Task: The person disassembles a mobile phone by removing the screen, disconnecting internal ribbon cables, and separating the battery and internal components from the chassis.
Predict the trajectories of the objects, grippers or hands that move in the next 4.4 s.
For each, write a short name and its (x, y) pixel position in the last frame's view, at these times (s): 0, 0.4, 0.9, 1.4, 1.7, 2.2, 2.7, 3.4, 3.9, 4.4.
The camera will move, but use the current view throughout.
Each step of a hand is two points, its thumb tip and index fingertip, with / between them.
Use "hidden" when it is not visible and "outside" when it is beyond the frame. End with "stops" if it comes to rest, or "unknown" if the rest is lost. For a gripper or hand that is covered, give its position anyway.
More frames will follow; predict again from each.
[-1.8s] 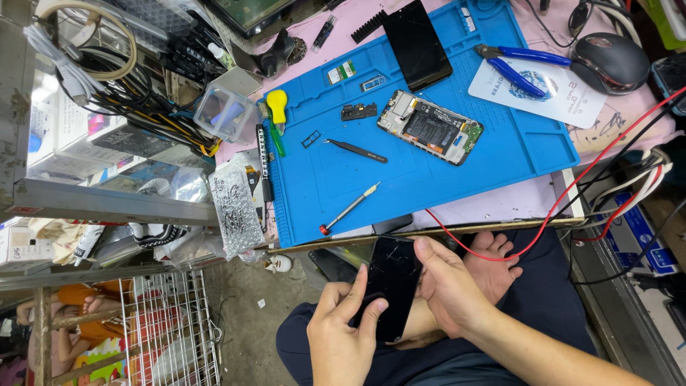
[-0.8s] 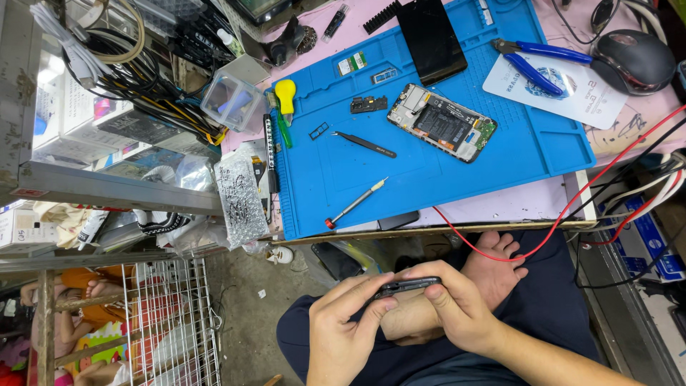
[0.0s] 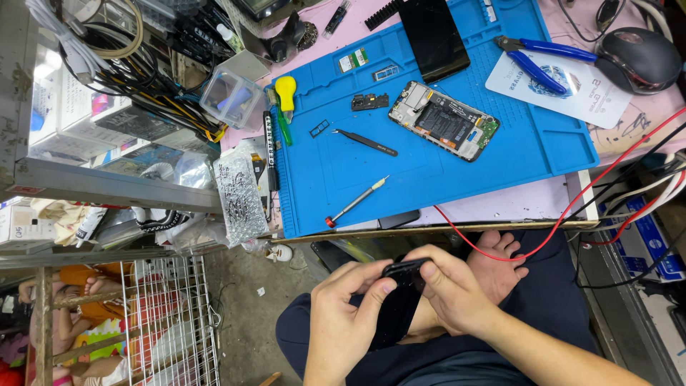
phone body with cracked screen and exposed battery: (398, 300) (412, 267) (417, 264) (419, 244) (414, 245) (381, 240) (341, 240) (303, 259) (245, 292) (244, 316)
black back cover with orange ribbon cable: hidden hidden hidden hidden hidden (421, 244) (426, 242) (396, 170) (381, 143) (381, 143)
glossy black phone back cover: hidden hidden hidden hidden hidden hidden hidden hidden (309, 257) (321, 243)
left hand: (394, 284)/(390, 259) (398, 313)/(392, 277) (397, 308)/(393, 284) (425, 291)/(384, 237) (428, 290)/(379, 234) (389, 285)/(374, 237) (309, 262)/(349, 235) (260, 280)/(310, 251) (209, 325)/(255, 287) (210, 344)/(252, 309)
right hand: (429, 263)/(407, 262) (453, 220)/(429, 218) (459, 216)/(432, 212) (462, 214)/(436, 204) (458, 224)/(420, 209) (455, 219)/(403, 220) (463, 212)/(408, 210) (401, 144)/(385, 151) (335, 277)/(330, 271) (331, 267)/(335, 235)

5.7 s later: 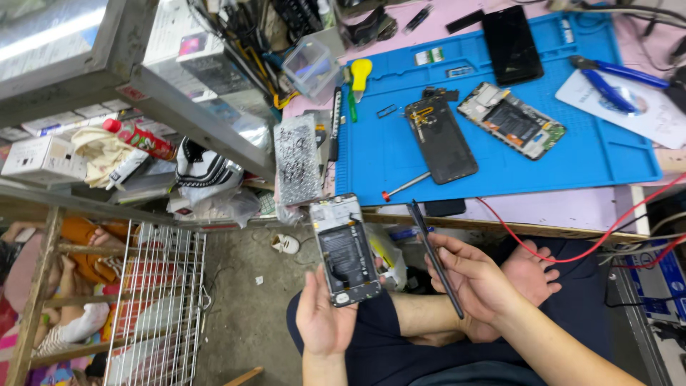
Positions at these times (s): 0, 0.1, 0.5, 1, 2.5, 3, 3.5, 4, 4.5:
phone body with cracked screen and exposed battery: (345, 250) (370, 247) (422, 238) (434, 241) hidden hidden hidden hidden hidden
glossy black phone back cover: (436, 259) (449, 259) (458, 251) (460, 246) (436, 282) (433, 277) (419, 281) (455, 229) (436, 242)
left hand: (312, 273)/(346, 247) (346, 271)/(369, 244) (420, 255)/(429, 237) (461, 270)/(459, 246) (397, 242)/(415, 245) (409, 246)/(412, 244) (362, 237)/(364, 238) (345, 236)/(349, 229) (400, 277)/(402, 261)
right hand: (444, 252)/(427, 238) (456, 252)/(434, 238) (480, 254)/(471, 230) (477, 254)/(478, 240) (460, 297)/(463, 285) (465, 295)/(463, 270) (471, 284)/(462, 265) (500, 253)/(484, 243) (481, 272)/(472, 254)

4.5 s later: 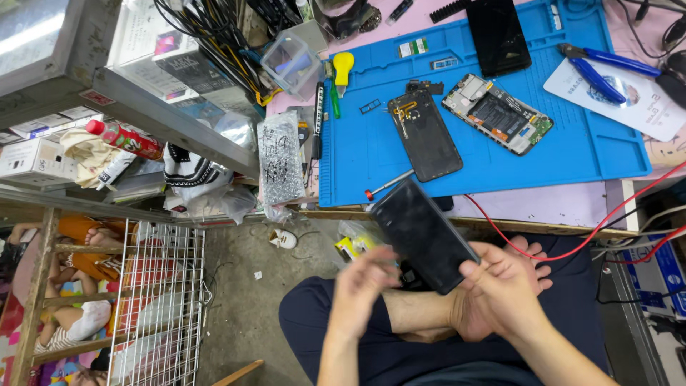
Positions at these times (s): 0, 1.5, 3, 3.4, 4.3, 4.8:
black back cover with orange ribbon cable: (424, 135) (424, 135) (424, 135) (428, 134) (471, 192) (484, 202)
glossy black phone back cover: (424, 235) (377, 203) hidden (363, 154) stops
left hand: (386, 271)/(388, 255) (380, 254)/(388, 268) (413, 60)/(413, 50) (411, 125)/(387, 95) (441, 180)/(424, 148) (427, 175)/(428, 158)
right hand: (469, 264)/(460, 246) (449, 248)/(441, 234) (452, 295)/(451, 290) (452, 298)/(451, 292) (490, 182)/(480, 170) (498, 187)/(483, 179)

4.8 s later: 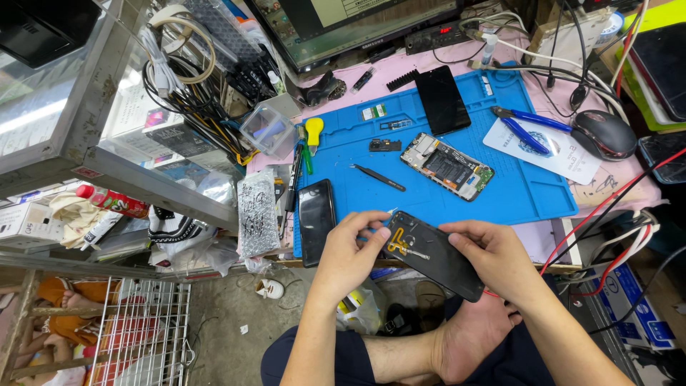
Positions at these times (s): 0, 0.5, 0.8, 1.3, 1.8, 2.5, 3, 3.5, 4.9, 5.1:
black back cover with orange ribbon cable: (433, 255) (432, 234) (427, 225) (455, 232) (455, 232) (455, 232) (455, 232) (455, 232) (449, 229) (449, 228)
small black speaker module: (385, 145) (386, 148) (403, 153) (436, 164) (495, 173) (478, 191) stops
left hand: (386, 231)/(387, 216) (374, 157)/(379, 142) (378, 159)/(374, 148) (410, 160)/(416, 156) (406, 162)/(418, 143) (468, 199)/(468, 190) (466, 211)/(474, 202) (449, 203)/(454, 188) (413, 206)/(408, 204) (414, 205)/(408, 203)
right hand: (452, 237)/(440, 230) (453, 219)/(448, 209) (441, 208)/(439, 202) (443, 176)/(446, 158) (507, 184)/(506, 169) (497, 184)/(476, 177) (492, 182)/(493, 163) (479, 186)/(479, 155) (457, 263)/(462, 232) (457, 263)/(463, 232)

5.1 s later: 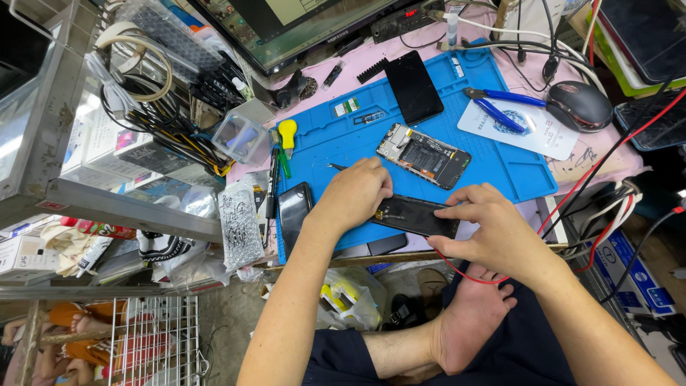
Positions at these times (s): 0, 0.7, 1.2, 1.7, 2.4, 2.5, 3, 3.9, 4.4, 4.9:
left hand: (389, 195)/(383, 193) (389, 196)/(385, 193) (400, 203)/(397, 198) (408, 203)/(404, 198) (403, 195)/(399, 193) (403, 196)/(400, 194) (401, 204)/(404, 193) (403, 198)/(399, 197) (405, 196)/(399, 195) (391, 196)/(391, 193)

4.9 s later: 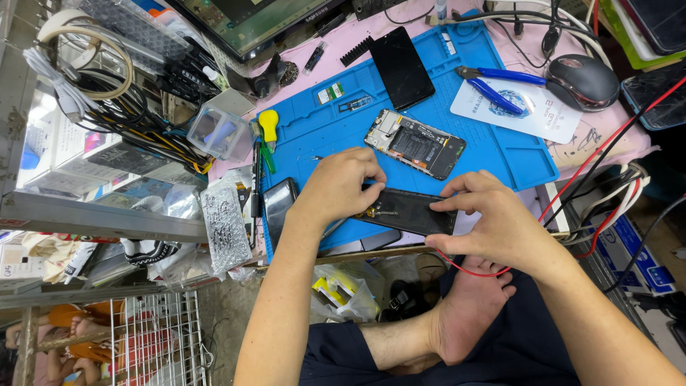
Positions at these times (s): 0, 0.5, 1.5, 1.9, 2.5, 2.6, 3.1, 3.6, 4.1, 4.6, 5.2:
black back cover with orange ribbon cable: (407, 211) (406, 212) (402, 208) (406, 209) (408, 214) (408, 214) (409, 214) (411, 212) (407, 210) (404, 208) (375, 227)
left hand: (379, 188)/(379, 185) (376, 188)/(373, 187) (370, 173)/(367, 170) (388, 182)/(389, 178) (392, 190)/(390, 189) (392, 194)/(390, 192) (390, 191)/(387, 190) (394, 182)/(394, 184) (382, 199)/(380, 194) (365, 209)/(366, 193) (392, 256)/(379, 202)
right hand: (434, 249)/(435, 211) (433, 248)/(434, 210) (433, 244)/(434, 209) (431, 243)/(435, 208) (433, 249)/(435, 213) (433, 249)/(435, 213) (433, 251)/(435, 212) (433, 246)/(435, 210) (431, 245)/(434, 209) (432, 239)/(437, 202) (409, 269)/(409, 223)

